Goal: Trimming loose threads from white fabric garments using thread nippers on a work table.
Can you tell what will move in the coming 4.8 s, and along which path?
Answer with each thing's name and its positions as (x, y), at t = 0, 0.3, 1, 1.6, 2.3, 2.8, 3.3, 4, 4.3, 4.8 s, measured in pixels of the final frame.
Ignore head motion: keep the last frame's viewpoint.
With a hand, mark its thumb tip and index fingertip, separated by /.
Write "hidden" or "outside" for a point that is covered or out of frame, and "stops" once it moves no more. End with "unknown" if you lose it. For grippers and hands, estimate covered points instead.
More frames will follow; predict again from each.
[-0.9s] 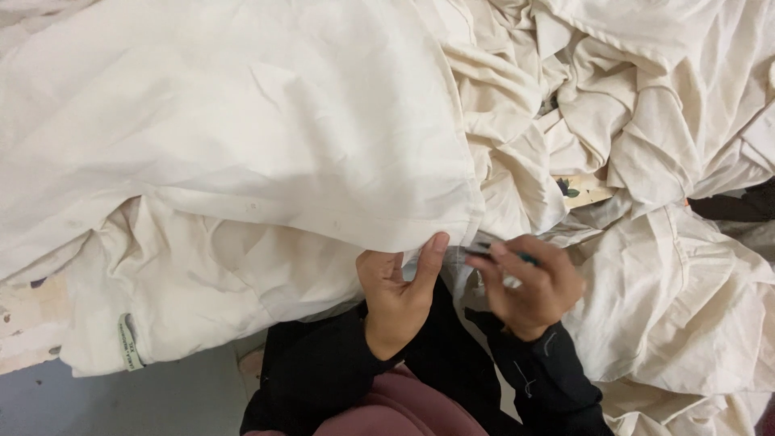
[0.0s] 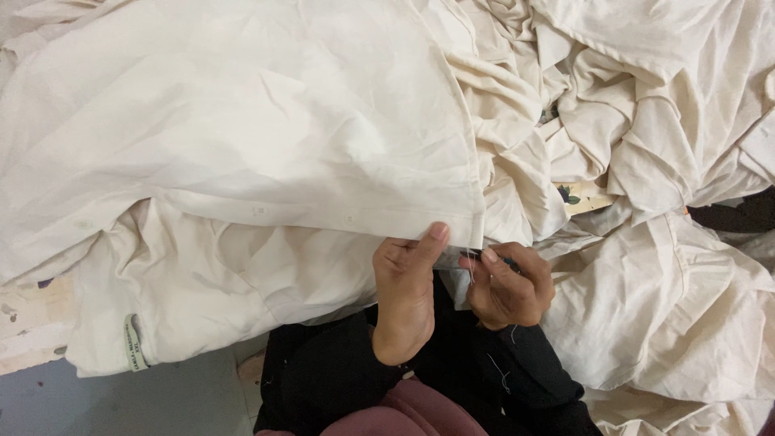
white button-up shirt: (285, 127) (285, 132) (279, 134) (303, 132) (292, 156) (269, 167) (228, 199) (238, 200) (239, 198) (258, 195)
thread nippers: (490, 258) (496, 262) (487, 261) (540, 258) (431, 260) (424, 246) (328, 291) (298, 319) (295, 322) (332, 323)
left hand: (450, 229)/(448, 223) (447, 231)/(445, 246) (452, 235)/(455, 254) (393, 211)/(394, 199) (383, 253)/(351, 216) (308, 263)/(302, 242) (276, 292)/(270, 279) (328, 302)/(282, 284) (323, 306)/(284, 291) (352, 308)/(310, 287)
right hand: (466, 254)/(484, 250) (474, 253)/(490, 263) (478, 266)/(498, 263) (503, 224)/(536, 222) (407, 262)/(412, 258) (400, 243)/(404, 225) (316, 306)/(313, 285) (286, 335)/(273, 319) (281, 331)/(269, 323) (302, 335)/(310, 295)

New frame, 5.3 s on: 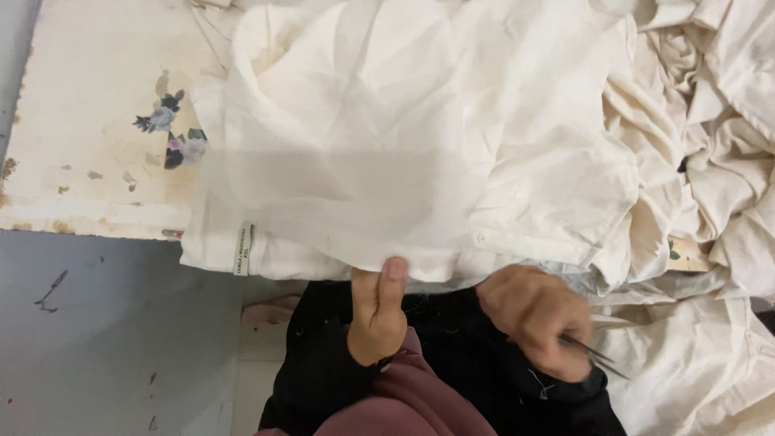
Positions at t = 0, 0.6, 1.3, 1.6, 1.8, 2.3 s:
white button-up shirt: (424, 145) (433, 145) (437, 146) stops
thread nippers: (587, 352) (545, 343) (497, 289) (496, 273) (577, 347) (503, 269)
left hand: (396, 264)/(394, 248) (415, 265)/(405, 301) (421, 279)/(442, 250) (430, 278)/(444, 239) (419, 269)/(440, 248) (426, 274)/(450, 249)
right hand: (528, 344)/(534, 356) (494, 320)/(496, 338) (447, 272)/(455, 255) (452, 260)/(456, 261) (513, 320)/(517, 326) (447, 264)/(454, 259)

